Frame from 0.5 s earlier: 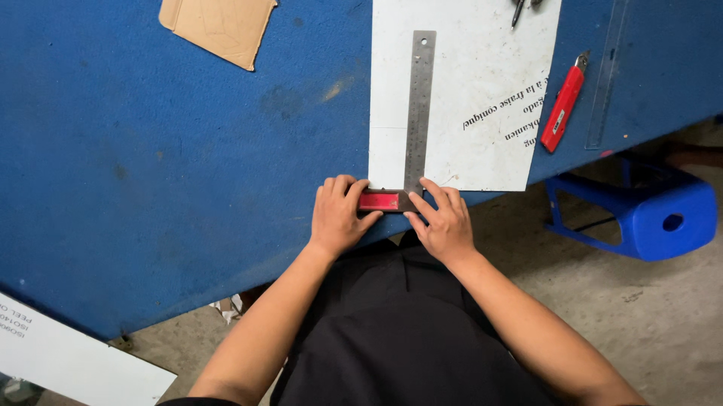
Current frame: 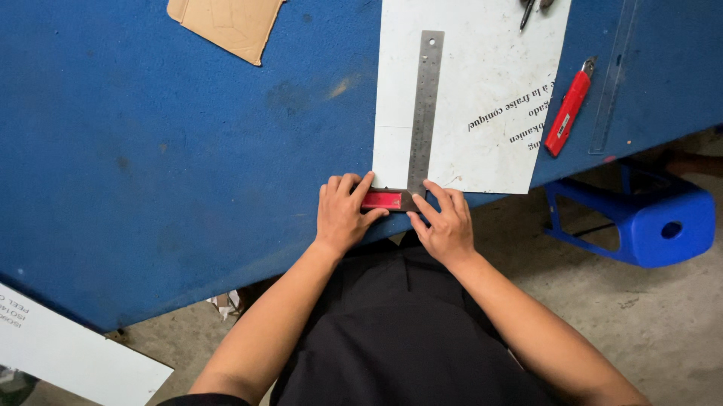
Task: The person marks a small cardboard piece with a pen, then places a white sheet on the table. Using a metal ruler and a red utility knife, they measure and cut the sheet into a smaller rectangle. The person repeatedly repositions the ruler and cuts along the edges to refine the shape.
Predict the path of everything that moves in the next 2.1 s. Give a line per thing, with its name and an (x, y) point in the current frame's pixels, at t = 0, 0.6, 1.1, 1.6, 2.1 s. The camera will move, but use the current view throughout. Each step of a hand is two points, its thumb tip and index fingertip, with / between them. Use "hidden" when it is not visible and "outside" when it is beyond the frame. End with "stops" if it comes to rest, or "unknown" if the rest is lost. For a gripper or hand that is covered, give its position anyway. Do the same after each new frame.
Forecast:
red utility knife: (569, 107) (569, 107) (569, 107) (573, 101) (550, 130)
left hand: (384, 214)/(372, 176) (384, 214)/(371, 174) (387, 212)/(386, 182) (400, 216)/(398, 213) (382, 216)/(390, 147)
right hand: (409, 210)/(415, 196) (411, 210)/(415, 198) (411, 212)/(416, 197) (568, 116)/(587, 103) (533, 139)/(547, 124)

